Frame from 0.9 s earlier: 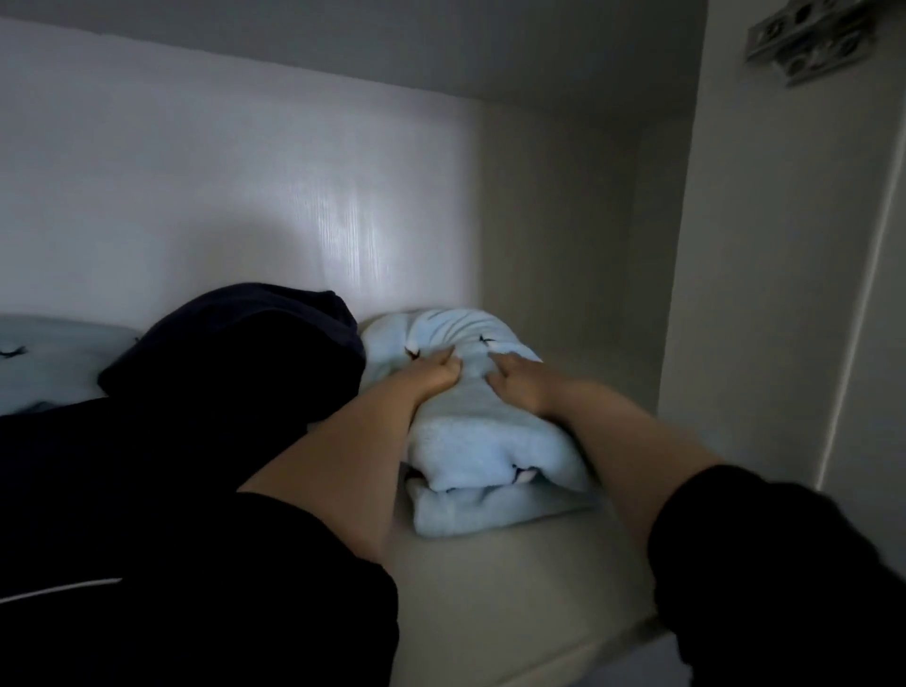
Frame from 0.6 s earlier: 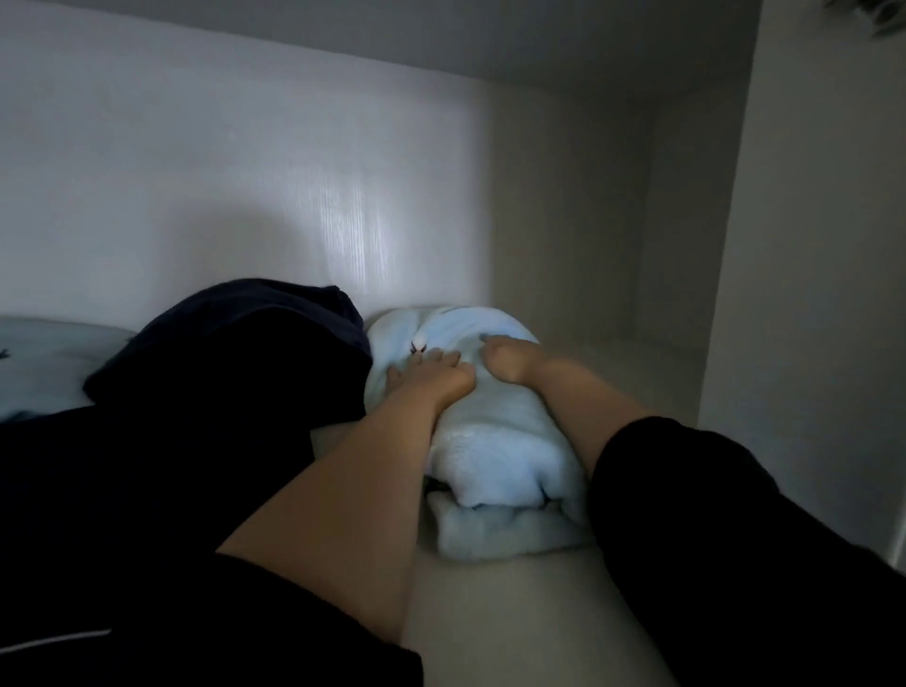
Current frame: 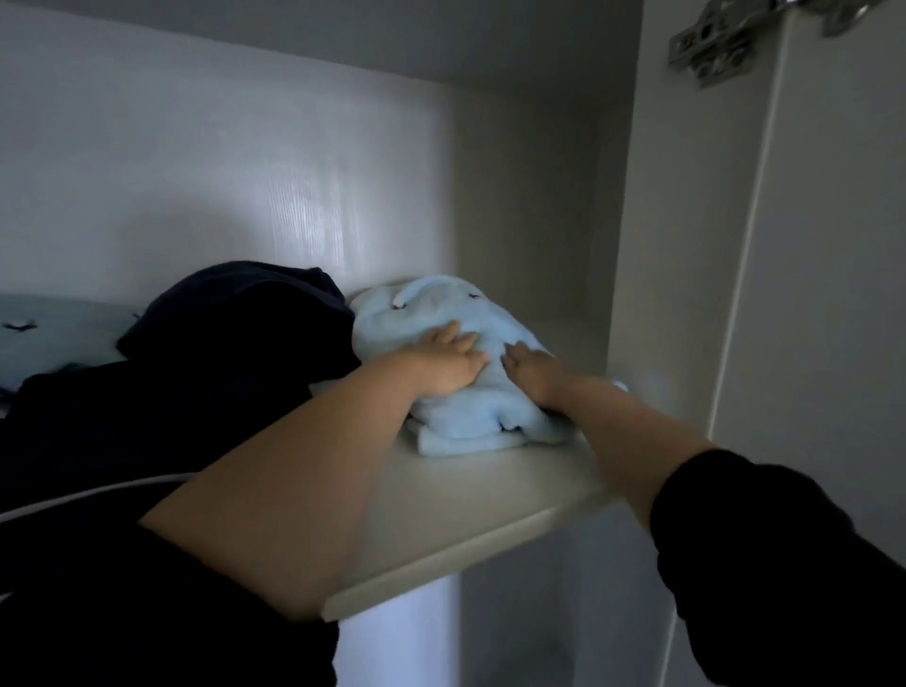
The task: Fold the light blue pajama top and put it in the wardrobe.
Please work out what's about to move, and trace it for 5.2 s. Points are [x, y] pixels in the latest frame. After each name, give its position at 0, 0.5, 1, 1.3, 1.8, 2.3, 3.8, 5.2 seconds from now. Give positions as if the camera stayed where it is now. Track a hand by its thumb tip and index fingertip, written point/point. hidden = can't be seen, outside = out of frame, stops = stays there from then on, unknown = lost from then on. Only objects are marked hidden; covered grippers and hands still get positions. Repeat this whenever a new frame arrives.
light blue pajama top: [460, 368] [502, 372] [502, 372] [502, 372] hidden hidden hidden hidden
white wardrobe door: [821, 382] [821, 382] [821, 382] outside hidden outside hidden hidden
left hand: [473, 332]/[462, 310] [615, 590]/[558, 515] outside unknown
right hand: [505, 362]/[511, 355] [772, 530]/[744, 497] unknown

